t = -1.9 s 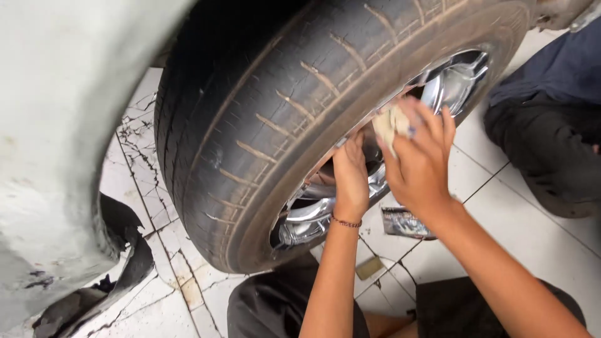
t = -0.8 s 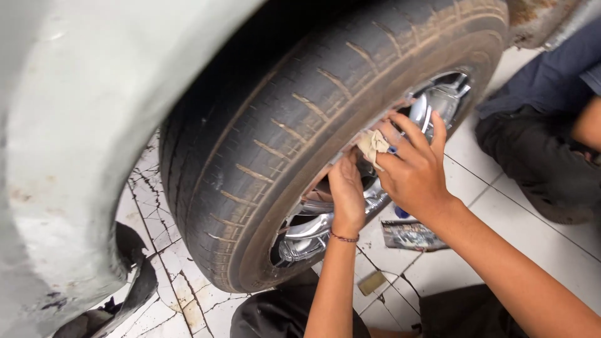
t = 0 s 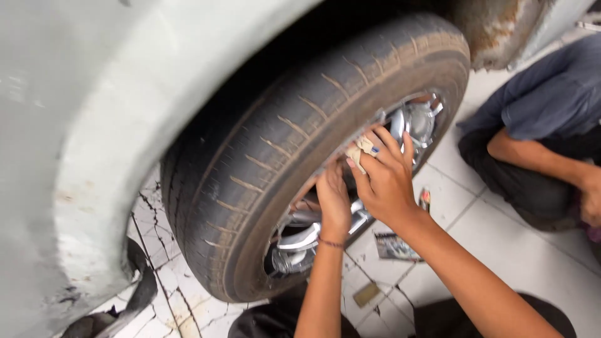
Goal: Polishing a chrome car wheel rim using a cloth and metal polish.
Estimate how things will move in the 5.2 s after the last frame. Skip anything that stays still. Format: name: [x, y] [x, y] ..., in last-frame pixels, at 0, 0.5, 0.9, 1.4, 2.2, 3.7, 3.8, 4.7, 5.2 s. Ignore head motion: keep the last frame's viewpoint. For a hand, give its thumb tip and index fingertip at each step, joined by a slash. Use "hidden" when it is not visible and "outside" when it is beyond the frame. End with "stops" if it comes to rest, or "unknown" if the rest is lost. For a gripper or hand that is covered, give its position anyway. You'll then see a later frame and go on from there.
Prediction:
cream polishing cloth: [361, 150] [359, 149] [359, 147] [359, 157] [357, 151] [360, 166] [361, 159] [358, 165] [380, 170]
left hand: [326, 164]/[339, 146] [326, 155]/[337, 140] [325, 153]/[338, 142] [331, 151]/[341, 137] [335, 158]/[344, 143] [332, 157]/[346, 142] [331, 157]/[345, 144] [329, 152]/[345, 137] [325, 152]/[340, 136]
right hand: [354, 163]/[350, 150] [356, 162]/[358, 155] [355, 160]/[355, 155] [358, 171]/[363, 172] [359, 165]/[362, 165] [359, 176]/[358, 172] [359, 171]/[356, 164] [359, 186]/[354, 177] [373, 184]/[371, 172]

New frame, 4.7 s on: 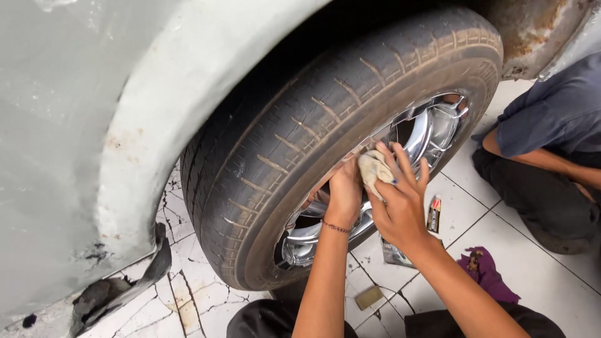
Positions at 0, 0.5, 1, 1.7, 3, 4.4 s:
cream polishing cloth: [375, 170] [397, 178] [395, 178] [400, 190] [406, 196] [411, 196]
left hand: [346, 154]/[364, 141] [342, 154]/[360, 140] [341, 161]/[364, 144] [348, 160]/[364, 154] [358, 162]/[368, 159] [387, 172]/[387, 150]
right hand: [374, 191]/[370, 182] [388, 191]/[387, 178] [385, 190]/[385, 184] [388, 202]/[389, 192] [392, 209]/[396, 187] [398, 200]/[403, 191]

